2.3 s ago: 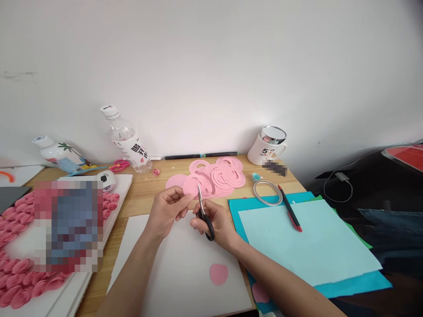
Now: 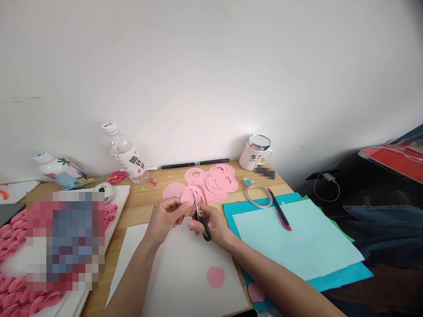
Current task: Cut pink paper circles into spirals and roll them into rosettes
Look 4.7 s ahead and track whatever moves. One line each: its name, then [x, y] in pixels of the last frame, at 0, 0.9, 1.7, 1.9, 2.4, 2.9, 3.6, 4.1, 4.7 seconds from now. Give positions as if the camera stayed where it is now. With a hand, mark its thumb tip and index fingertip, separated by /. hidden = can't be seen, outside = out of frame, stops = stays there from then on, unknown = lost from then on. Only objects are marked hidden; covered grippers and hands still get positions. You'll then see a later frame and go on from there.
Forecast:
black-handled scissors: [200, 217] [210, 203] [228, 191] [225, 194] [215, 201] [210, 205] [200, 219] stops
small pink paper circle: [188, 198] [209, 278] [207, 293] stops
large pink paper circle: [174, 191] [174, 191] [174, 191] [176, 198] [183, 196] [170, 189] [174, 192] [174, 192] [178, 193]
left hand: [190, 203]/[185, 214] [201, 256]/[197, 256] [176, 205]/[176, 205] [170, 208]/[177, 206] [181, 196]/[180, 192] [185, 198]/[185, 201] [190, 201]/[189, 213] [191, 202]/[189, 215] [194, 204]/[188, 220]
right hand: [188, 227]/[192, 218] [202, 202]/[212, 192] [220, 187]/[228, 184] [217, 191]/[225, 184] [201, 203]/[208, 195] [198, 209]/[200, 200] [188, 229]/[193, 216] [190, 228]/[194, 217] [190, 229]/[196, 213]

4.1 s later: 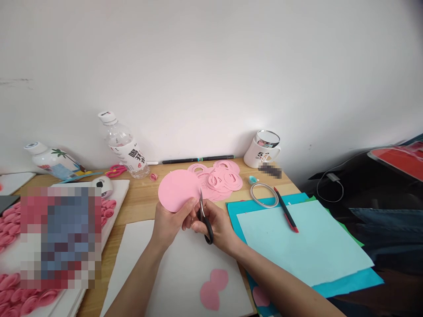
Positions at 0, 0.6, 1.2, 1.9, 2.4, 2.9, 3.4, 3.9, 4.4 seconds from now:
left hand: [194, 200]/[192, 215] [198, 203]/[191, 220] [195, 204]/[191, 219] [195, 201]/[191, 217] [196, 204]/[189, 216] [194, 204]/[183, 218] [198, 204]/[191, 215] [198, 205]/[192, 212] [194, 203]/[186, 216]

